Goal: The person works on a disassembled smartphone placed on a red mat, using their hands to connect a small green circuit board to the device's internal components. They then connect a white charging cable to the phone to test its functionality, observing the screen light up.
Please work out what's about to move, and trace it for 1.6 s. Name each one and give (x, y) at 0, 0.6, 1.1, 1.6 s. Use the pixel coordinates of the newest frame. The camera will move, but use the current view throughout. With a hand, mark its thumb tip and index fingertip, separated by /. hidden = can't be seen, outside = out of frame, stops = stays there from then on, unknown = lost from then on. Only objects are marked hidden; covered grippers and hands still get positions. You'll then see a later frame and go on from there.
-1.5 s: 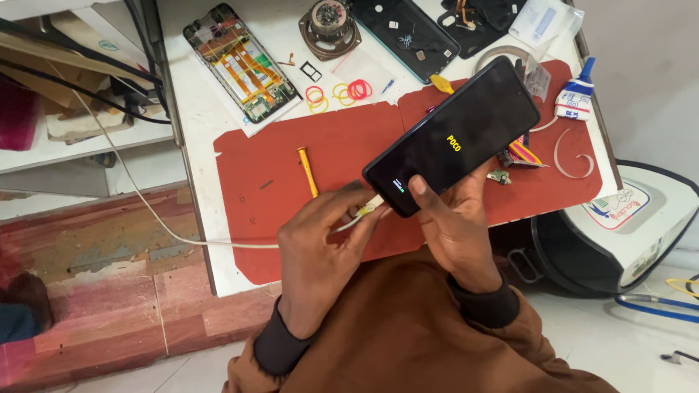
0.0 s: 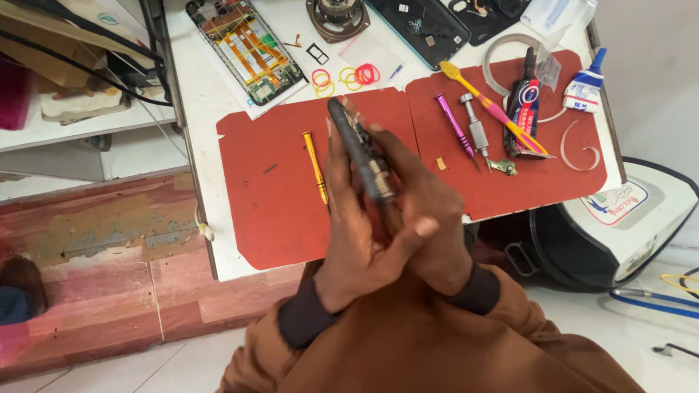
black smartphone with open back: (362, 153) (363, 155) (409, 149) (401, 151)
left hand: (422, 221)/(335, 134) (321, 126)/(336, 103) (319, 159)/(301, 174) (326, 169)/(313, 178)
right hand: (374, 190)/(386, 135) (433, 176)/(416, 150) (437, 172)/(426, 148) (447, 154)/(456, 148)

